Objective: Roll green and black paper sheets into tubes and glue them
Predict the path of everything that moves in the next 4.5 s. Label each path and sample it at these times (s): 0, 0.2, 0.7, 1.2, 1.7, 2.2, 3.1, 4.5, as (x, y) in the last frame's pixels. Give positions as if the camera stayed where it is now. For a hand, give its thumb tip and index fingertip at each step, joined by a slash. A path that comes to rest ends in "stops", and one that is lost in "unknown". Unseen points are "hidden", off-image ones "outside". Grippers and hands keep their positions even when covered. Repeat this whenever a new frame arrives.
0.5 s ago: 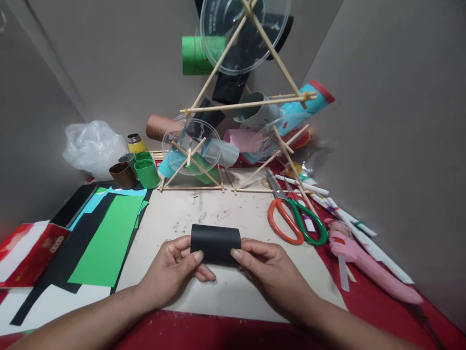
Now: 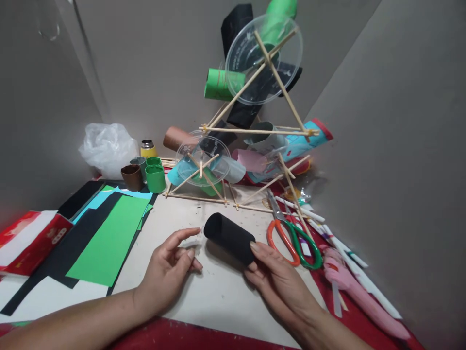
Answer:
black paper tube: (229, 240) (234, 239) (224, 249) (212, 261) (221, 256) (221, 259) (213, 263) (218, 282)
left hand: (195, 250)/(196, 231) (191, 255)/(196, 234) (212, 277)/(216, 251) (211, 267)/(200, 285) (211, 262)/(213, 277) (210, 259)/(206, 269) (216, 268)/(221, 278) (210, 317)/(219, 320)

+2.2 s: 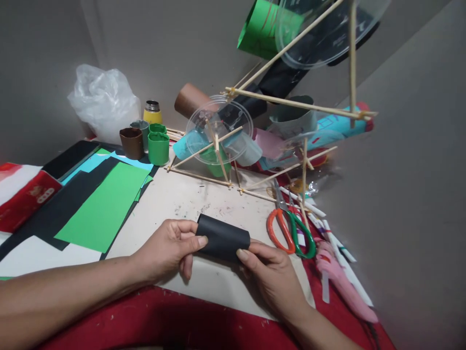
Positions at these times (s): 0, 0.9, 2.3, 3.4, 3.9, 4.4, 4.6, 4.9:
black paper tube: (223, 239) (214, 242) (221, 262) (244, 224) (234, 221) (222, 240) (217, 245) (216, 247)
left hand: (214, 239)/(206, 247) (220, 248)/(220, 256) (212, 297)/(219, 298) (190, 237)/(200, 217) (189, 237)/(203, 224) (217, 265)/(215, 245) (217, 265)/(211, 266) (218, 264)/(214, 261)
right hand: (236, 250)/(238, 266) (228, 256)/(227, 271) (225, 280)/(219, 276) (259, 247)/(259, 249) (249, 243)/(251, 249) (234, 264)/(233, 271) (231, 270)/(227, 272) (232, 273)/(228, 276)

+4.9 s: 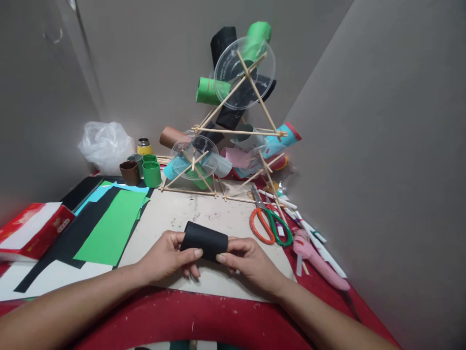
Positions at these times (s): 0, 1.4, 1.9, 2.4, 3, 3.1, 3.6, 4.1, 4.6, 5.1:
black paper tube: (205, 242) (207, 239) (209, 238) (209, 237) (206, 242) (205, 243) (206, 246) (205, 247) (199, 238) (195, 230)
pink hot glue gun: (312, 254) (312, 254) (312, 254) (312, 254) (312, 254) (312, 254) (312, 254) (312, 254) (307, 251) (303, 248)
left hand: (206, 253)/(205, 255) (204, 248)/(205, 246) (201, 248)/(198, 228) (205, 254)/(205, 235) (208, 264)/(210, 263) (209, 262)/(207, 271) (208, 263)/(206, 273) (206, 267)/(216, 265) (201, 255)/(212, 255) (196, 249)/(198, 248)
right hand: (216, 258)/(216, 263) (217, 253)/(220, 262) (218, 250)/(218, 257) (218, 253)/(217, 259) (218, 258)/(217, 264) (218, 259)/(216, 266) (223, 260)/(225, 278) (224, 249)/(231, 273) (260, 237)/(254, 244) (312, 263)/(304, 249)

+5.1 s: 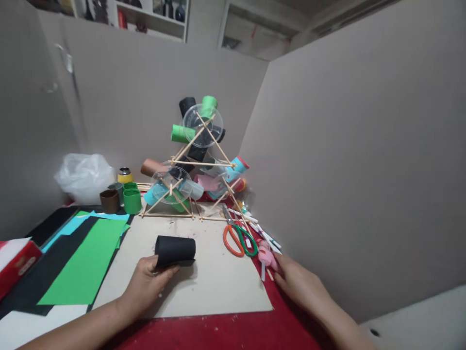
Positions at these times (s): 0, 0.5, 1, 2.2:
pink hot glue gun: (267, 258) (299, 248) (264, 246) hidden
left hand: (177, 268)/(179, 268) (177, 268)/(180, 265) (178, 267)/(182, 266) (181, 278)/(186, 276)
right hand: (275, 270)/(268, 258) (289, 250)/(291, 259) (251, 252)/(245, 263) unknown

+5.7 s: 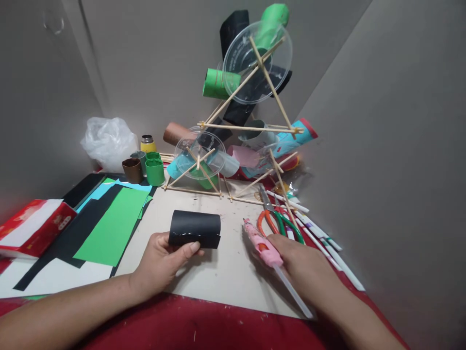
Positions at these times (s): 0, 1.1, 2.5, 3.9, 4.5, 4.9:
black paper tube: (195, 229) (208, 249) (219, 253) (216, 249) (221, 247) (219, 250)
pink hot glue gun: (264, 248) (252, 243) stops
left hand: (199, 247)/(200, 254) (209, 271)/(213, 278) (210, 259)/(211, 269) (203, 246)/(203, 263) (199, 239)/(203, 244) (206, 254)/(199, 268)
right hand: (262, 252)/(262, 251) (223, 269)/(223, 272) (229, 267)/(223, 251) (236, 257)/(238, 275) (243, 252)/(242, 260) (239, 254)/(241, 272)

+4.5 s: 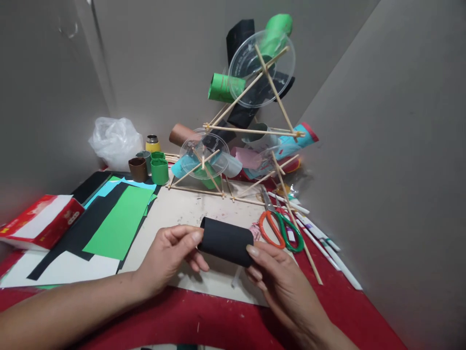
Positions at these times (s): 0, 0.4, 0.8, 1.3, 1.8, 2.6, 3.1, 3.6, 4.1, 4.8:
black paper tube: (226, 242) (224, 245) (222, 245) (221, 243) (209, 237) (195, 235) (186, 235) (184, 232) (171, 228) (171, 232)
left hand: (205, 233)/(209, 239) (212, 247)/(204, 262) (210, 243)/(201, 266) (217, 249)/(222, 257) (206, 255)/(208, 254) (213, 265)/(215, 216) (190, 234)/(175, 181) (194, 253)/(171, 197) (182, 238)/(161, 193) (153, 257)/(160, 223)
right hand: (247, 247)/(246, 255) (243, 249)/(244, 266) (240, 253)/(244, 272) (241, 250)/(243, 263) (237, 246)/(230, 247) (252, 238)/(240, 236) (259, 234)/(247, 232) (258, 237)/(246, 238) (265, 246)/(252, 251) (267, 243)/(251, 246)

